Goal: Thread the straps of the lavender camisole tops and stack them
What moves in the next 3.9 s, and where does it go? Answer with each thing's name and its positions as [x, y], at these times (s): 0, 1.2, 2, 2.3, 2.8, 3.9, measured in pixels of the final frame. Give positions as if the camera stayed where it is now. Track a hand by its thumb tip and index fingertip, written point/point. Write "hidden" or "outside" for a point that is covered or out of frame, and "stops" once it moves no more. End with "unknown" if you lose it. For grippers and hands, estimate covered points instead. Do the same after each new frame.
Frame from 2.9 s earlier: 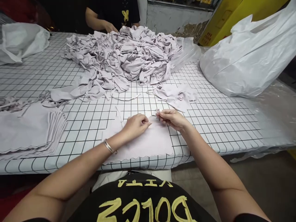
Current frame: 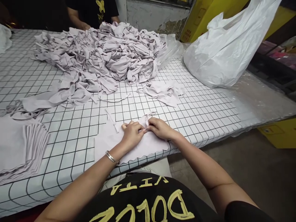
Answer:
lavender camisole top: [135, 144] [134, 145] [128, 141] [127, 141] [128, 140] [126, 139]
left hand: [146, 130]/[145, 133] [145, 129]/[143, 133] [149, 136]/[150, 128] [158, 160]/[162, 143] unknown
right hand: [148, 127]/[152, 128] [146, 126]/[147, 128] [139, 102]/[140, 106] [140, 100]/[141, 102] [143, 105]/[146, 102] [142, 98]/[147, 97]

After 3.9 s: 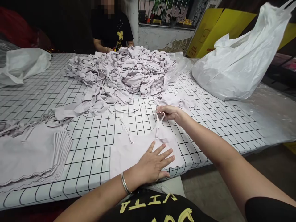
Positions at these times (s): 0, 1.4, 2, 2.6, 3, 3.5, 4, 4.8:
lavender camisole top: [141, 151] outside outside outside stops
lavender camisole top: [69, 112] [69, 112] [69, 112] [76, 106] [82, 100] [133, 130] [148, 134] [151, 133]
left hand: [172, 177]/[176, 158] outside outside [72, 111]/[68, 109] [86, 83]/[87, 86] [116, 107]/[117, 106] [130, 138]/[131, 136] [126, 135]/[135, 128]
right hand: [155, 110]/[159, 110] [69, 70]/[69, 69] [29, 159]/[35, 153] [75, 147]/[75, 141] [113, 97]/[116, 94] [152, 116]/[151, 112] [168, 135]/[168, 131] [168, 128]/[171, 122]

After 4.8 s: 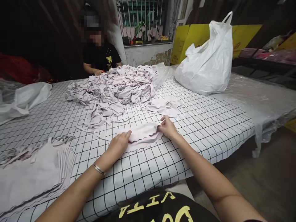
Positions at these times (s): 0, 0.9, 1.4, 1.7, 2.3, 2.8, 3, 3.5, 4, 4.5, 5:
lavender camisole top: [144, 135] [133, 97] [137, 106] [130, 82] [146, 139] [144, 152] [144, 152] [144, 152] [140, 153] [144, 152] [141, 153]
left hand: [123, 141]/[129, 134] [109, 89]/[108, 87] [113, 100]/[112, 98] [100, 70]/[99, 71] [114, 158]/[119, 157] [130, 151]/[132, 142] [127, 153]/[129, 149] [118, 149]/[115, 150] [114, 175]/[119, 165] [121, 163]/[127, 158] [114, 136]/[126, 139]
right hand: [159, 128]/[160, 122] [156, 91]/[160, 85] [151, 96]/[154, 94] [150, 70]/[153, 74] [171, 141]/[172, 141] [161, 163]/[153, 150] [158, 172]/[147, 156] [160, 145]/[158, 139] [163, 165]/[154, 155] [150, 136]/[146, 135] [121, 125]/[120, 124]

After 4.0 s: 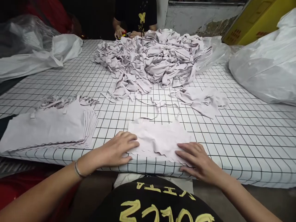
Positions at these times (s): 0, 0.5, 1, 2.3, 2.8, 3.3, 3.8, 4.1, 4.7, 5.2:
lavender camisole top: [158, 141] [165, 143] [159, 142] [151, 139] [154, 137] [149, 134] [154, 133] [152, 133] stops
left hand: [132, 153]/[138, 146] [142, 147]/[149, 144] [141, 117]/[150, 123] [142, 110]/[145, 106] [141, 108]/[146, 105] [142, 102]/[144, 101] [143, 124]/[140, 123] [144, 122]/[143, 124] stops
right hand: [183, 165]/[176, 151] [180, 131]/[175, 127] [148, 105]/[147, 104] [162, 129]/[164, 129] [156, 127]/[157, 127] [147, 139]/[150, 140] [150, 106]/[150, 105] [148, 112]/[150, 108] [143, 121]/[147, 116] [140, 123]/[146, 117]

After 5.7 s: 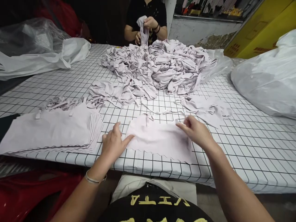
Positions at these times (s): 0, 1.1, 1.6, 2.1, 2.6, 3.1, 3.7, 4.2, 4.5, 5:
lavender camisole top: [160, 139] [147, 141] [149, 141] [152, 141] [152, 142] [149, 143] stops
left hand: [132, 133]/[122, 121] [186, 181]/[192, 155] [174, 120]/[180, 127] [179, 123]/[180, 122] [167, 136]/[162, 132] [168, 138]/[166, 138] stops
right hand: [175, 124]/[182, 125] [174, 94]/[175, 91] [181, 140]/[179, 142] [179, 145]/[176, 146] [179, 113]/[180, 114] [171, 130]/[175, 132] [170, 135]/[173, 137] [169, 135]/[172, 137] [168, 135]/[171, 137] [166, 135]/[169, 136]

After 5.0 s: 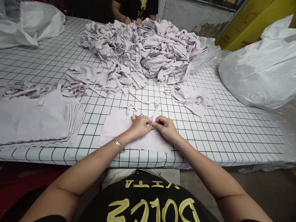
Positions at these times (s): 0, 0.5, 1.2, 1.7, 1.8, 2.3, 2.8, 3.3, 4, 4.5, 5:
lavender camisole top: [136, 132] [141, 130] [137, 122] outside outside [24, 119] [26, 118] [53, 120] stops
lavender camisole top: [83, 75] [83, 75] [83, 75] [83, 75] [83, 75] [83, 75] [83, 75] [88, 75] [171, 95] [176, 91] [178, 94]
left hand: [155, 127]/[151, 129] [140, 126]/[135, 114] [53, 114]/[51, 102] outside outside outside outside [86, 65]/[83, 67] [152, 12]/[148, 13] [148, 35]/[143, 41] [153, 75]/[147, 75]
right hand: [153, 124]/[156, 125] [157, 98]/[161, 96] [179, 106]/[183, 101] [38, 49]/[34, 44] [39, 76]/[36, 71] [57, 125]/[60, 118] [29, 140]/[34, 117] [110, 91]/[107, 85] [181, 92]/[162, 91] [206, 103]/[195, 98] [223, 68]/[219, 72]

